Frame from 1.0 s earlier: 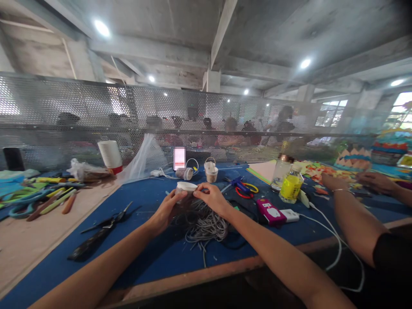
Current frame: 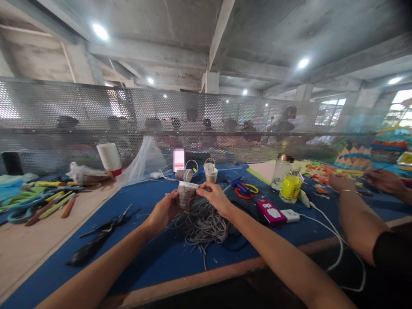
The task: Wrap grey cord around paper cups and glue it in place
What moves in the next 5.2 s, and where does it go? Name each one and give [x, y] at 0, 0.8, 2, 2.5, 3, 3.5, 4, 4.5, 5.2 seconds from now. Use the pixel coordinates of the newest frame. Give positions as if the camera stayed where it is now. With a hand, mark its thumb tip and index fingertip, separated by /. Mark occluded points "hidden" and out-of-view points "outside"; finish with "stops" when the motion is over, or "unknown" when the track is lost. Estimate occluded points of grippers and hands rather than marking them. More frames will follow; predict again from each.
blue hot glue gun: [238, 184] [238, 184] [238, 184] [238, 184] [238, 184] [238, 184] [238, 185] [239, 185] [237, 167]
left hand: [181, 194]/[190, 190] [191, 205]/[194, 190] [190, 204]/[194, 189] [191, 200]/[192, 189] stops
right hand: [198, 190]/[199, 193] [199, 189]/[200, 192] [197, 190]/[198, 192] [198, 190]/[198, 192] [196, 191]/[194, 194] [191, 199]/[194, 204] [231, 177]/[233, 173] [241, 188]/[243, 185] [233, 170]/[235, 169]

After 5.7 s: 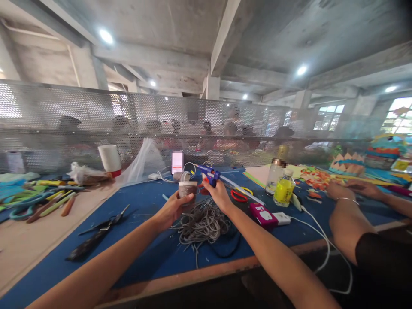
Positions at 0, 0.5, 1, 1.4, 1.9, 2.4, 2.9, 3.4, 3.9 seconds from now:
paper cup wrapped in grey cord: [187, 191] [187, 192] [185, 192] [183, 191] [180, 191] [179, 191] [183, 192] [184, 192] [180, 187]
blue hot glue gun: [210, 174] [205, 176] [201, 180] [199, 180] [196, 187] [191, 191] [202, 178] [200, 182] [201, 183]
left hand: [193, 195]/[195, 189] [193, 196]/[195, 191] [194, 200]/[195, 190] [191, 195]/[195, 191] [188, 192]/[194, 191] [188, 193]/[191, 196] [191, 196]/[193, 190] [192, 197]/[195, 194] [186, 193]/[188, 186]
right hand: [205, 182]/[204, 181] [201, 185]/[199, 184] [196, 189]/[195, 187] [194, 191]/[194, 188] [191, 196]/[192, 192] [189, 199]/[189, 195] [198, 186]/[198, 185] [195, 191]/[192, 188] [196, 190]/[196, 192]

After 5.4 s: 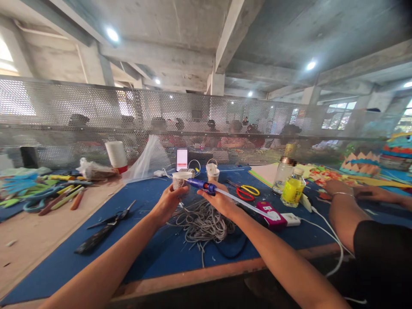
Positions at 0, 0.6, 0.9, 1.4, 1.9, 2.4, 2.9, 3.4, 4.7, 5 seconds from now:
blue hot glue gun: [203, 186] [204, 186] [204, 186] [204, 186] [205, 186] [206, 185] [206, 184] [207, 184] [224, 168] [234, 175]
right hand: [200, 192]/[205, 192] [200, 192]/[206, 192] [201, 192]/[206, 192] [201, 191]/[207, 193] [201, 191]/[208, 192] [202, 190]/[208, 192] [203, 190]/[208, 192] [204, 189]/[208, 192] [221, 176]/[225, 173] [238, 182]/[241, 177]

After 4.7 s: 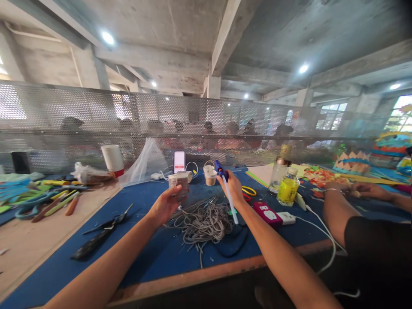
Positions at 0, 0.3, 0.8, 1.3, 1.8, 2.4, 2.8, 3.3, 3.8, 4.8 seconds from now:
paper cup wrapped in grey cord: [178, 184] [177, 184] [183, 187] [184, 187] [187, 188] [186, 190] [186, 189] [188, 190] stops
blue hot glue gun: [220, 170] [231, 176] [234, 184] stops
left hand: [180, 189]/[185, 183] [181, 189]/[184, 183] [185, 190]/[188, 185] [188, 192]/[191, 187] [191, 193]/[194, 187] [194, 196]/[197, 189] [193, 196]/[197, 188] [193, 197]/[197, 189] stops
right hand: [218, 177]/[222, 175] [235, 183]/[238, 178] [240, 189]/[242, 185] [191, 199]/[194, 196] [195, 197]/[196, 196] [199, 191]/[198, 191] [201, 186]/[201, 188] stops

